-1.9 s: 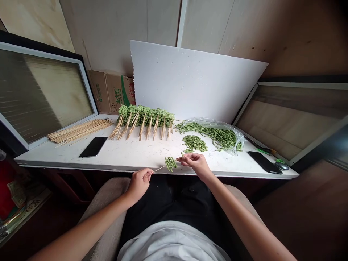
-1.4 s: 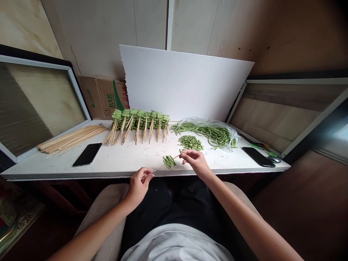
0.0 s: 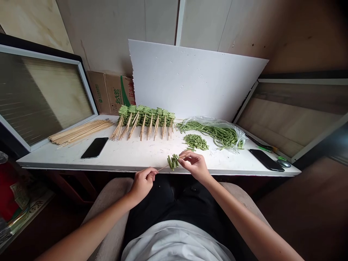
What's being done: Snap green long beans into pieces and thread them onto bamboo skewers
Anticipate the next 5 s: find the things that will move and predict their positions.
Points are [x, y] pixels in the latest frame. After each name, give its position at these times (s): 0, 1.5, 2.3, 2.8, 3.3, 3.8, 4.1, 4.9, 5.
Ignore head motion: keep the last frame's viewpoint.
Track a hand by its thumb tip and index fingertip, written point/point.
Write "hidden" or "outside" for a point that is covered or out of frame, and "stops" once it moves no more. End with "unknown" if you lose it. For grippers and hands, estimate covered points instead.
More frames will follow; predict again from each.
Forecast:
bamboo skewer with green bean pieces: [170, 164] [166, 157] stops
green bean piece: [177, 158] [172, 152] [174, 154] stops
left hand: [153, 170]/[157, 174] [150, 166]/[152, 169] stops
right hand: [180, 161]/[180, 160] [191, 150]/[190, 150] [191, 148]/[190, 151] [189, 149]/[186, 151] [188, 149]/[184, 149] [187, 149]/[183, 150] stops

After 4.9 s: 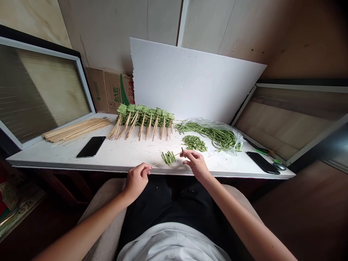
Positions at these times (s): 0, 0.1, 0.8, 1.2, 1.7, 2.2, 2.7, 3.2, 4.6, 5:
green bean piece: [182, 152] [182, 152] [183, 154] [182, 155] [181, 155] [179, 156] [181, 155] [176, 159] [173, 153] [174, 154]
left hand: [147, 168]/[151, 170] [147, 168]/[151, 170] [147, 170]/[152, 173] [146, 169]/[150, 173] [145, 172]/[151, 175] [145, 174]/[150, 176] [152, 172]/[153, 178] [149, 172]/[153, 177] [150, 168]/[152, 172] [151, 169]/[153, 171]
right hand: [185, 152]/[183, 154] [184, 152]/[183, 153] [183, 154]/[182, 156] [182, 155]/[182, 158] [182, 155]/[181, 158] [180, 158]/[180, 159] [182, 155]/[183, 159] [178, 159]/[178, 162] [191, 151]/[190, 152] [192, 152]/[191, 153]

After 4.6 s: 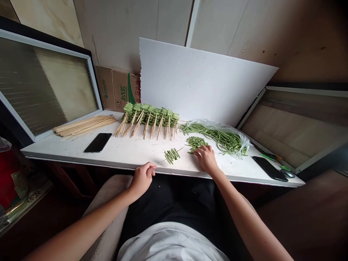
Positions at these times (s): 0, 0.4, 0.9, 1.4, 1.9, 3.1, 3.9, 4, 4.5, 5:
green bean piece: hidden [193, 152] [189, 148] [186, 150] [187, 150] [186, 153] [186, 152] [185, 152] [183, 155] [178, 152]
right hand: [195, 153]/[194, 153] [196, 153]/[195, 154] [192, 151]/[188, 152] [191, 151]/[186, 152] [191, 151]/[186, 152] [188, 155]/[185, 155] [187, 155]/[186, 157] [187, 155]/[185, 157] [185, 157]/[183, 159] [194, 149]/[192, 148]

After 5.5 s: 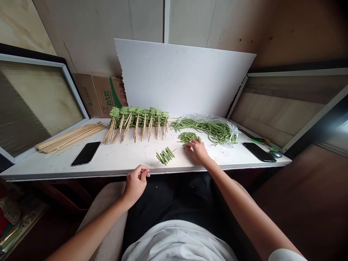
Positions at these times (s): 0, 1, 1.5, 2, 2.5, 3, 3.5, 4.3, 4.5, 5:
green bean piece: [186, 146] [178, 149] [177, 149] [177, 150] [176, 150] [176, 149] [176, 150] [173, 156] [173, 153] [171, 153]
right hand: [187, 147]/[185, 146] [180, 148]/[177, 149] [179, 149]/[176, 150] [179, 149]/[175, 150] [177, 150]/[176, 150] [178, 150]/[176, 150] [177, 151]/[177, 152] [174, 155]/[175, 157] [175, 153]/[174, 154] [190, 145]/[188, 142]

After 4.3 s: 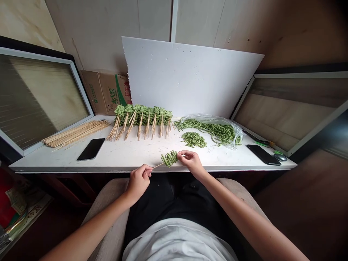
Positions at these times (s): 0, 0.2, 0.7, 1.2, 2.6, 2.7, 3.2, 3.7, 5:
green bean piece: hidden hidden hidden [189, 145] [180, 147] [180, 147] [180, 148] [180, 149] [177, 151]
right hand: [178, 154]/[178, 156] [179, 152]/[178, 153] [194, 145]/[192, 142] [191, 145]/[189, 146] [183, 147]/[180, 149] [183, 147]/[180, 149] [183, 148]/[180, 150] [182, 149]/[179, 151] [178, 152]/[178, 155]

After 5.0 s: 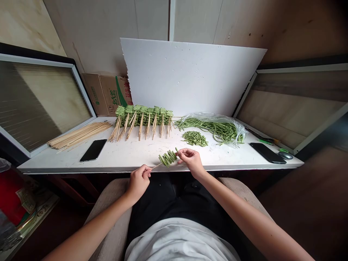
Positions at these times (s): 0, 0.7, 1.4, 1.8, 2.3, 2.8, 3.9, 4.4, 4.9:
green bean piece: hidden hidden hidden hidden hidden [184, 145] [180, 148] [180, 150] [179, 151]
right hand: [177, 152]/[177, 154] [177, 153]/[177, 155] [195, 140]/[194, 136] [193, 143]/[191, 140] [193, 142]/[192, 144] [186, 145]/[184, 147] [183, 148]/[180, 149] [182, 149]/[180, 150] [180, 151]/[179, 152]

